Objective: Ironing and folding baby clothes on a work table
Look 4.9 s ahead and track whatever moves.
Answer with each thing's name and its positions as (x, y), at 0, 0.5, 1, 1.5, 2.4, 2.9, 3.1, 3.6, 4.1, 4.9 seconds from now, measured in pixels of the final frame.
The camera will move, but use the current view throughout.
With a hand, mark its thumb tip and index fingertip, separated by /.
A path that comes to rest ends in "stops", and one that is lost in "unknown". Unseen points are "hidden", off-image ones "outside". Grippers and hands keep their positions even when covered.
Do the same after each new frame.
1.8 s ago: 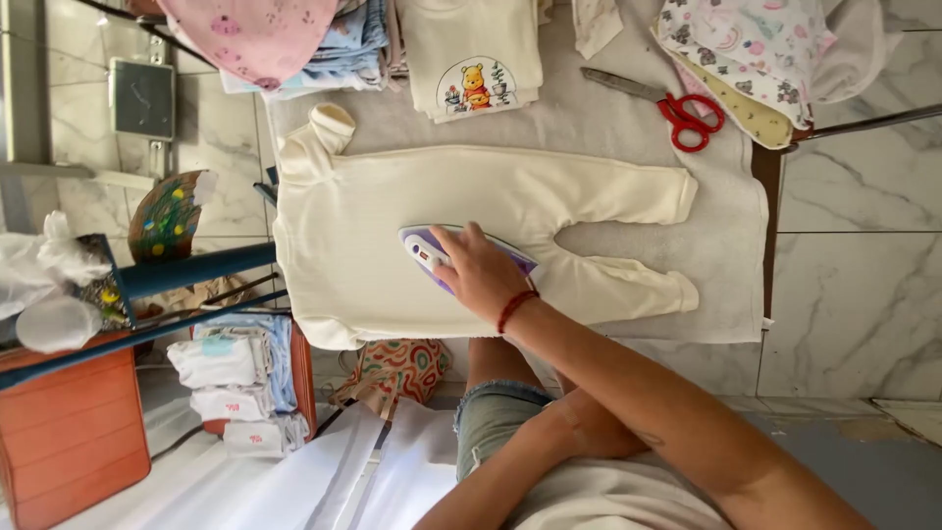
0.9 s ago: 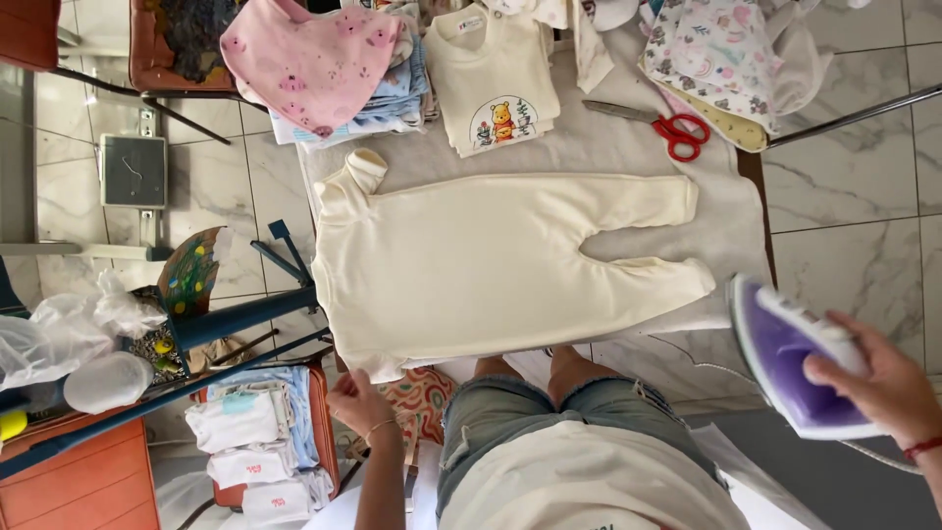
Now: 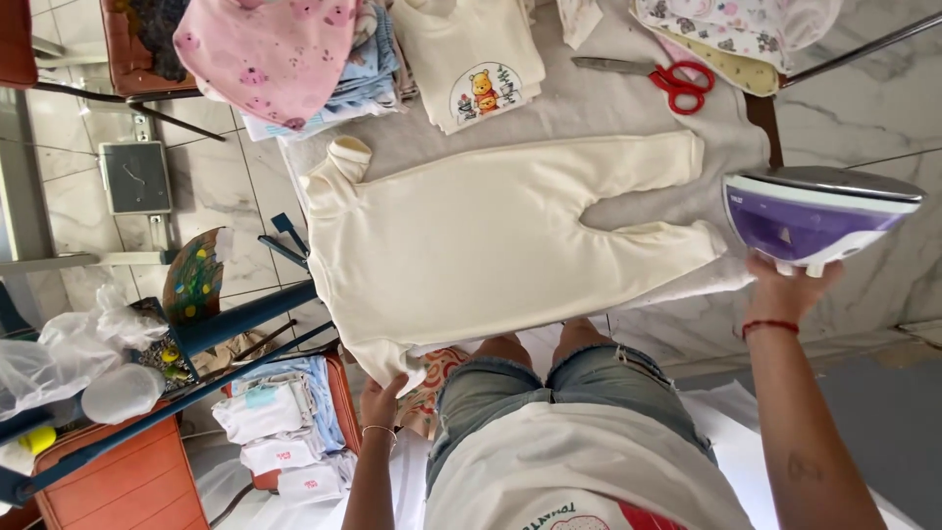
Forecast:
purple and white iron: (821, 218) (781, 220) stops
cream baby romper: (478, 247) (482, 243) (467, 222) (475, 218) (466, 216) (463, 212) (452, 215) (482, 219) (481, 223) (492, 234)
left hand: (407, 376)/(398, 372) (369, 397)/(375, 393) (305, 328)/(296, 308) (342, 301)/(330, 292) (346, 306)/(333, 293) (360, 306)/(369, 282) (376, 292)/(370, 264) (306, 188)/(283, 161) (306, 168)/(295, 170) (327, 260)/(326, 248)
right hand: (754, 260)/(820, 233) (668, 285)/(665, 282) (660, 263)/(656, 259) (609, 238)/(627, 229) (436, 272)/(451, 255) (431, 267)/(442, 232) (423, 295)/(400, 266) (628, 135)/(615, 115) (643, 131)/(648, 132) (636, 209)/(617, 192)

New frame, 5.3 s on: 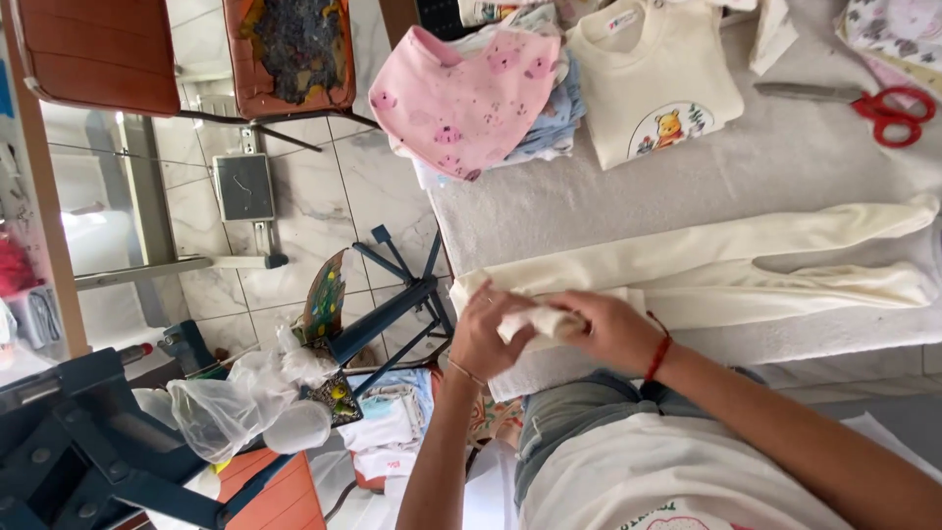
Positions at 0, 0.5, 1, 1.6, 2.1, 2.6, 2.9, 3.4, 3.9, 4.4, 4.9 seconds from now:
cream baby romper: (670, 277) (681, 279) (683, 276) (676, 277) (660, 283) (698, 289) (644, 297) (616, 295) (613, 295) stops
left hand: (538, 331)/(534, 313) (498, 280)/(491, 282) (497, 277)/(487, 281) (569, 295)/(532, 253) (827, 241)/(833, 208) (819, 268)/(858, 235) (581, 331)/(591, 296) (600, 274)/(591, 287) (651, 302)/(624, 306) (626, 325)/(605, 335) (626, 320)/(598, 282)
right hand: (551, 343)/(539, 301) (622, 286)/(639, 270) (617, 276)/(624, 268) (653, 281)/(656, 254) (886, 302)/(894, 307) (859, 293)/(878, 307) (714, 357)/(704, 342) (678, 294)/(668, 259) (687, 293)/(680, 255) (685, 301)/(676, 263) (675, 306)/(660, 273)

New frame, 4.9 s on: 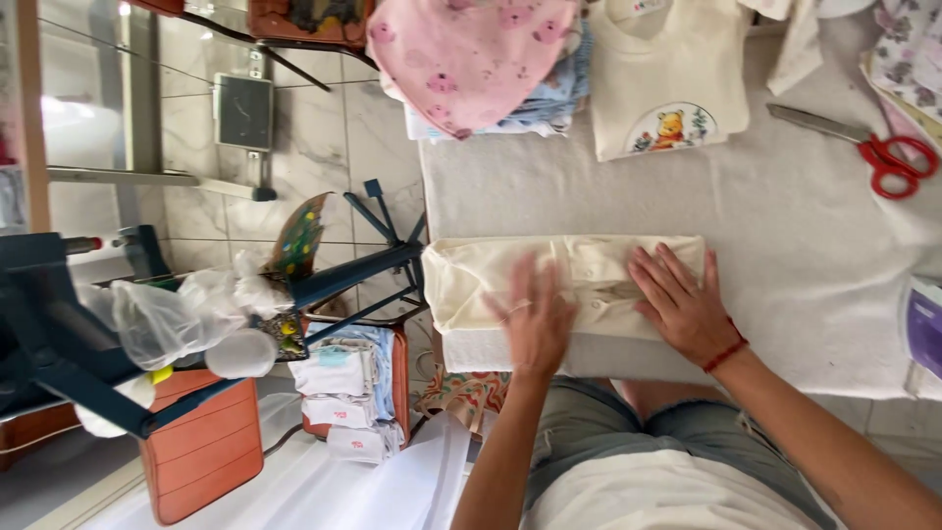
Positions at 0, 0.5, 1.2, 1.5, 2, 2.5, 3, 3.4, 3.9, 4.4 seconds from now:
cream baby romper: (567, 283) (564, 282) (640, 279) (645, 283) (654, 291) (645, 297) (711, 48) (720, 27) (710, 60) (685, 71)
left hand: (581, 307)/(562, 264) (460, 308)/(440, 318) (715, 381)/(691, 324) (630, 259)/(633, 252) (684, 246)/(678, 244) (695, 250)/(645, 245) (646, 8)/(601, 27) outside (729, 27)/outside (716, 101)/(674, 29)
right hand: (630, 302)/(622, 266) (579, 316)/(562, 283) (753, 276)/(692, 286) (682, 314)/(696, 307) (697, 346)/(696, 331) (687, 334)/(693, 337) outside outside outside/(728, 3) outside

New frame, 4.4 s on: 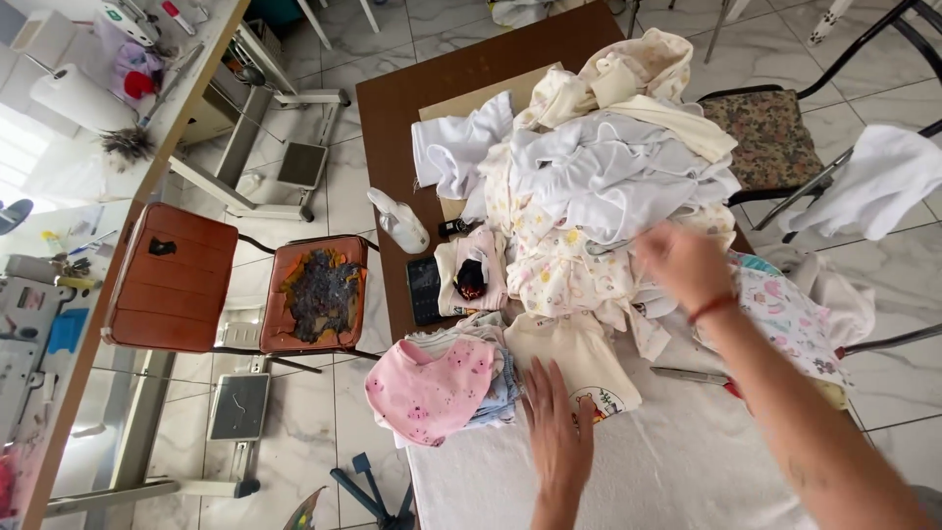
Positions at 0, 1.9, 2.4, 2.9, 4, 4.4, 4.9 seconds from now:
cream baby romper: (674, 124) (705, 282) outside outside outside outside outside
left hand: (586, 404)/(545, 368) outside outside outside outside outside outside

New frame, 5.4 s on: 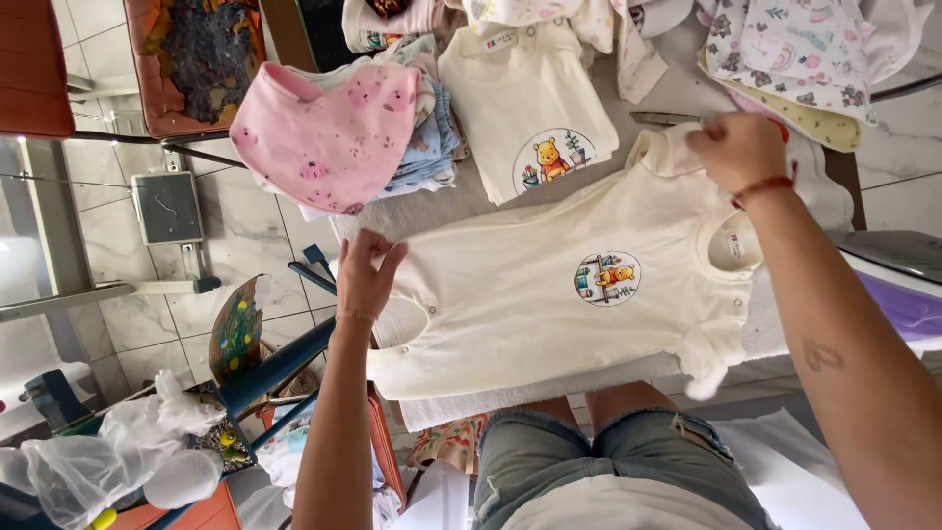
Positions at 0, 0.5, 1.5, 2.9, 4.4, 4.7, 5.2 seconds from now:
purple and white iron: (898, 287) (898, 287) (898, 287) (861, 311) (594, 283) (606, 354) (601, 259)
left hand: (409, 249)/(390, 255) (382, 268)/(391, 276) (522, 382)/(510, 379) (654, 362)/(670, 322) (404, 374)/(363, 375) stops
right hand: (689, 140)/(699, 155) (696, 155)/(704, 161) (721, 309)/(751, 303) (861, 328)/(883, 321) (590, 298)/(625, 273) (608, 386)/(633, 361) (576, 274)/(620, 259)

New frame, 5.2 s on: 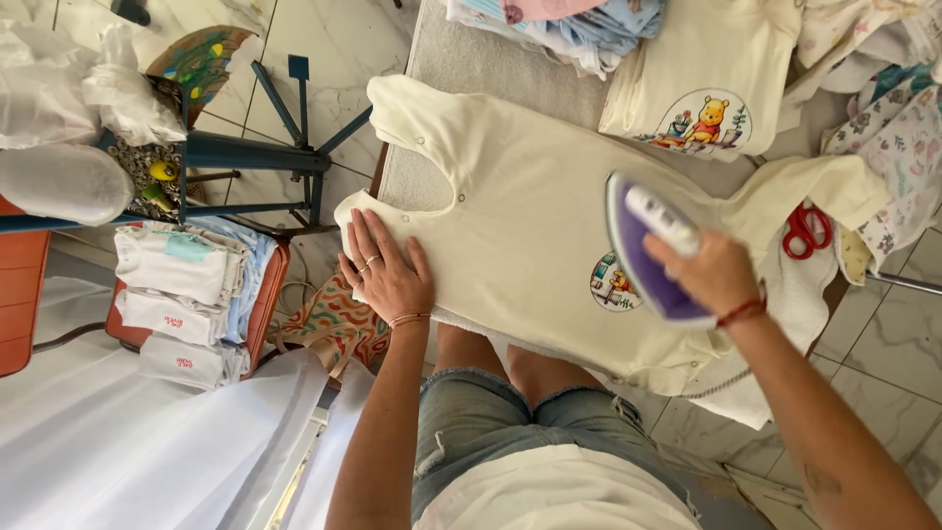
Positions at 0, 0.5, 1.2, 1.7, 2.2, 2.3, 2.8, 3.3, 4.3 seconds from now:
purple and white iron: (659, 247) (539, 310) (526, 302) (531, 253) (515, 165) (509, 163) (500, 154) (393, 84) (439, 276)
cream baby romper: (552, 236) (552, 236) (570, 218) (578, 216) (573, 259) (567, 257) (555, 256) (549, 251) (574, 228)
left hand: (411, 240)/(367, 212) (362, 255)/(324, 232) (330, 245)/(327, 242) (336, 181)/(339, 167) (373, 96)/(370, 109) (350, 80)/(349, 87) (331, 66)/(339, 94) (301, 72)/(308, 74) (315, 195)/(319, 214)
right hand: (637, 246)/(674, 257) (521, 337)/(563, 328) (509, 334)/(548, 317) (518, 283)/(561, 263) (503, 175)/(552, 170) (501, 170)/(550, 166) (486, 160)/(540, 155) (366, 90)/(427, 78) (433, 305)/(478, 299)

